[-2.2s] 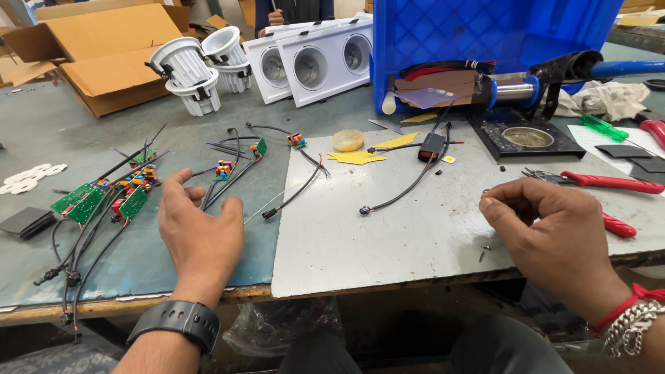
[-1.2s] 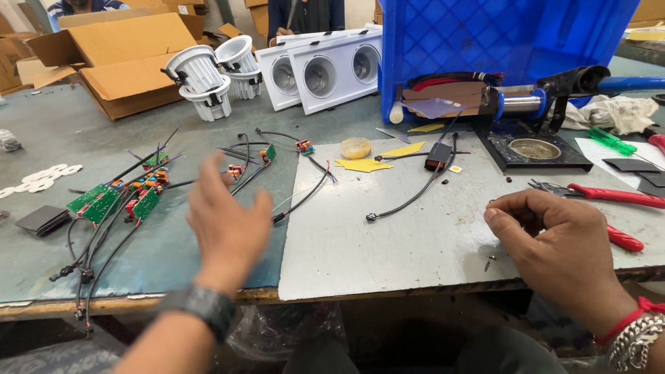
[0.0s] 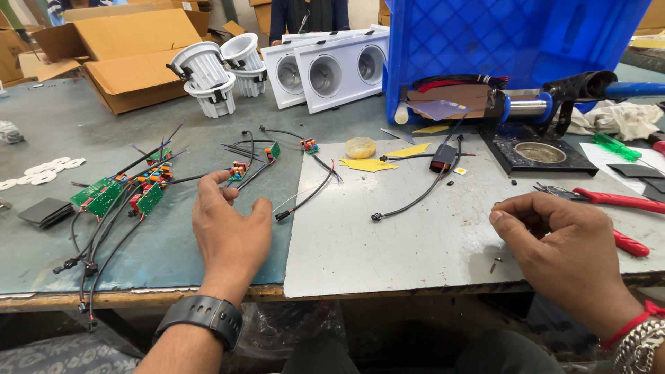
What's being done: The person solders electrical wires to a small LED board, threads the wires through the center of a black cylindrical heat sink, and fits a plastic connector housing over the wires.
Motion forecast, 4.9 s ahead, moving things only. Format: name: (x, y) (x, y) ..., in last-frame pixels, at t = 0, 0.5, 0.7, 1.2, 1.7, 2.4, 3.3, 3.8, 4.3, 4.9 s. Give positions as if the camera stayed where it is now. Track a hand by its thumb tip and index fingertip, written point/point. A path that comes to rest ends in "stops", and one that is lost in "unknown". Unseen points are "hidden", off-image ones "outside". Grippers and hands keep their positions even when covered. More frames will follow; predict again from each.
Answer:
black finned cylindrical heat sink: hidden hidden (81, 97) (81, 97) (81, 97) (81, 97) (81, 97) (81, 97) (79, 157) (219, 114)
black cable with connector: hidden hidden (48, 112) (48, 112) (48, 112) (48, 112) hidden hidden (33, 131) (160, 74)
left hand: (258, 204)/(224, 177) (258, 203)/(223, 178) (258, 203)/(223, 177) (259, 203)/(224, 178) (259, 204)/(226, 178) (261, 203)/(226, 177) (261, 203)/(226, 178) (197, 176)/(144, 156) (121, 154)/(69, 150) (273, 121)/(224, 96)

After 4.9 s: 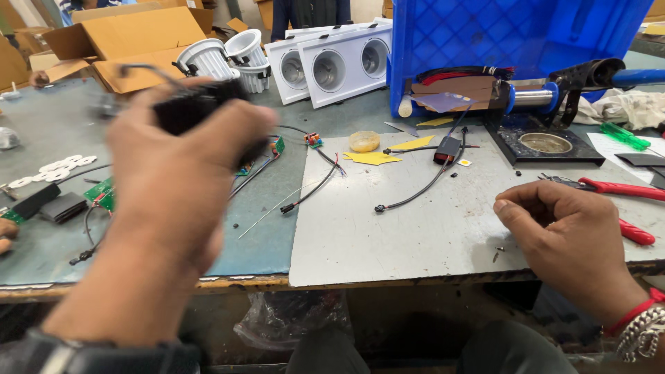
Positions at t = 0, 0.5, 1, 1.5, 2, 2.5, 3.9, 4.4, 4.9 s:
black finned cylindrical heat sink: (199, 107) (496, 277) (512, 339) (509, 340) (510, 338) (508, 277) (522, 260) (513, 269) (493, 300)
black cable with connector: (146, 71) (524, 170) (544, 194) (547, 188) (547, 184) (560, 141) (595, 129) (588, 137) (556, 176)
left hand: (265, 117)/(218, 94) (538, 330)/(485, 233) (505, 336)/(500, 294) (516, 362)/(493, 285) outside/(489, 257) (561, 332)/(466, 194) (595, 317)/(485, 162) (566, 322)/(467, 185) (539, 345)/(459, 223)
right hand: (503, 206)/(504, 205) (555, 109)/(463, 134) (572, 114)/(529, 115) (593, 93)/(553, 101) (589, 105)/(557, 104) (591, 111)/(561, 89) (615, 107)/(586, 81) (589, 124)/(572, 95) outside/(585, 37)

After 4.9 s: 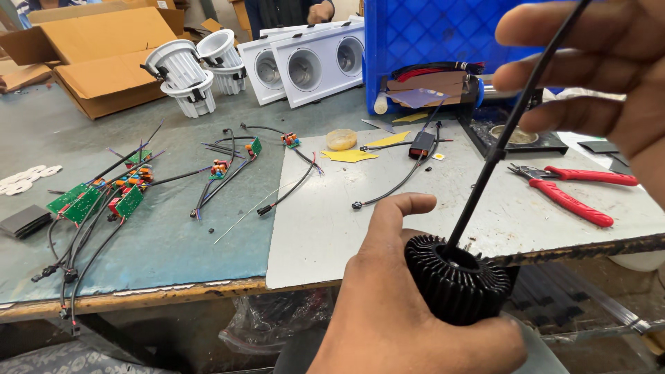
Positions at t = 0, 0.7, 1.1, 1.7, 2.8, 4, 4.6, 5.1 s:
black finned cylindrical heat sink: (457, 280) (399, 225) (438, 220) (519, 213) (512, 156) (472, 104) (500, 97) (491, 111)
black cable with connector: (499, 151) (490, 146) (516, 199) (585, 340) hidden (549, 368) outside outside
small white LED board with yellow center: hidden hidden hidden (479, 180) (540, 145) (475, 69) hidden hidden
left hand: (506, 323)/(433, 212) (443, 273)/(364, 151) (438, 290)/(402, 123) (559, 331)/(499, 113) (585, 233)/(481, 36) (556, 144)/(442, 61) (481, 145)/(431, 74) (517, 170)/(410, 75)
right hand: (628, 15)/(543, 28) (625, 59)/(577, 90) (544, 189)/(546, 93) (566, 249)/(463, 200) (572, 226)/(537, 156) (538, 217)/(507, 234) (561, 223)/(516, 238) (541, 235)/(495, 255)

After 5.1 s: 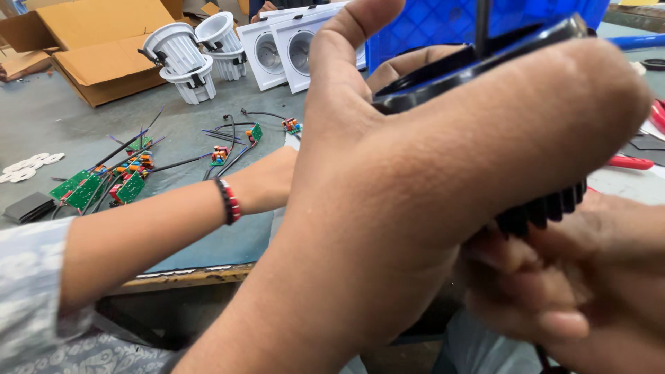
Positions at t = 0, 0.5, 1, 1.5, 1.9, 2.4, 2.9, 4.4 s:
black finned cylindrical heat sink: (488, 73) (426, 211) (408, 213) (404, 212) (427, 221) (419, 226) (377, 241) (327, 264)
black cable with connector: (542, 355) (429, 94) (418, 170) (413, 171) (433, 130) (409, 131) hidden (388, 200)
small white LED board with yellow center: hidden (457, 30) (445, 134) (435, 135) (441, 109) (408, 118) (371, 131) hidden
left hand: (513, 134)/(403, 39) (452, 151)/(398, 124) (444, 217)/(386, 177) (458, 219)/(398, 178) (421, 131)/(450, 157) (406, 132)/(420, 148) (373, 142)/(384, 163) (383, 206)/(361, 216)
right hand: (542, 211)/(493, 233) (466, 243)/(430, 256) (442, 162)/(416, 174) (429, 164)/(399, 167) (431, 142)/(398, 145) (418, 161)/(390, 160) (386, 208)/(360, 190) (390, 190)/(399, 203)

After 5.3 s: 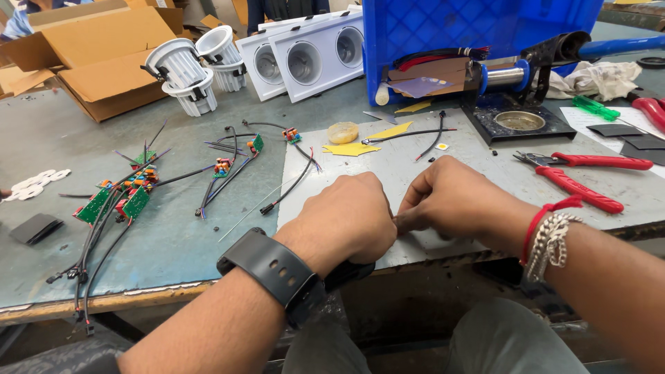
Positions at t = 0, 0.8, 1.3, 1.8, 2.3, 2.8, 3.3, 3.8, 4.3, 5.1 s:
blue-handled soldering iron: (608, 48) (606, 43) (601, 43) (621, 58) (574, 132) (557, 134) (542, 121) (530, 119) (526, 113) (535, 105)
left hand: (385, 234)/(366, 218) (376, 234)/(371, 206) (385, 232)/(372, 209) (371, 237)/(367, 209) (374, 236)/(370, 209) (377, 239)/(372, 213) (380, 239)/(372, 211) (372, 242)/(370, 214) (372, 243)/(370, 212) (385, 242)/(370, 208)
right hand: (395, 221)/(407, 223) (622, 41)/(619, 66) (617, 35)/(619, 32) (638, 73)/(631, 66) (583, 139)/(568, 127) (558, 145)/(543, 131) (548, 141)/(526, 121) (544, 136)/(521, 115) (540, 134)/(513, 115) (544, 119)/(520, 103)

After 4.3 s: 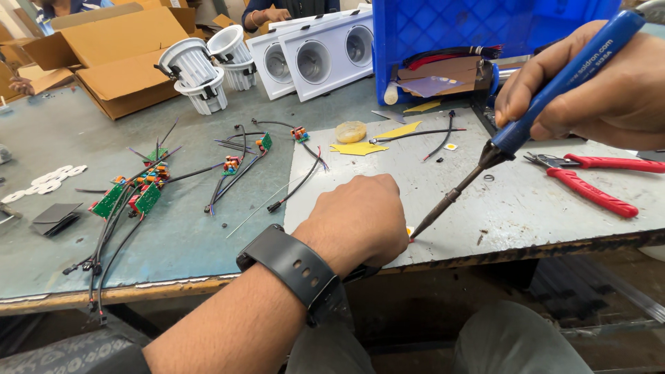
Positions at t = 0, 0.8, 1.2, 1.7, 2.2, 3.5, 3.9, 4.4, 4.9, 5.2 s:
black finned cylindrical heat sink: (362, 273) (358, 269) (357, 271) (354, 269) (351, 269) (334, 286) (350, 309) (360, 331) (363, 336) (364, 338)
black cable with connector: hidden hidden hidden hidden hidden (381, 220) (386, 222) (383, 236) (397, 239) (402, 244)
blue-handled soldering iron: (532, 114) (542, 105) (550, 106) (528, 121) (529, 125) (587, 109) (553, 94) (430, 158) (431, 158) (433, 165)
left hand: (375, 243)/(374, 212) (389, 243)/(374, 208) (381, 244)/(368, 214) (374, 243)/(368, 214) (374, 238)/(369, 216) (375, 230)/(364, 230) (387, 235)/(383, 235) (384, 248)/(386, 246) (396, 251)/(399, 249) (402, 253)/(402, 250)
right hand: (547, 136)/(520, 116) (551, 120)/(527, 104) (559, 119)/(535, 104) (540, 142)/(516, 126) (543, 157)/(528, 139) (600, 116)/(599, 97) (568, 106)/(558, 79) (423, 210)/(408, 150) (427, 233)/(405, 146) (429, 240)/(408, 157)

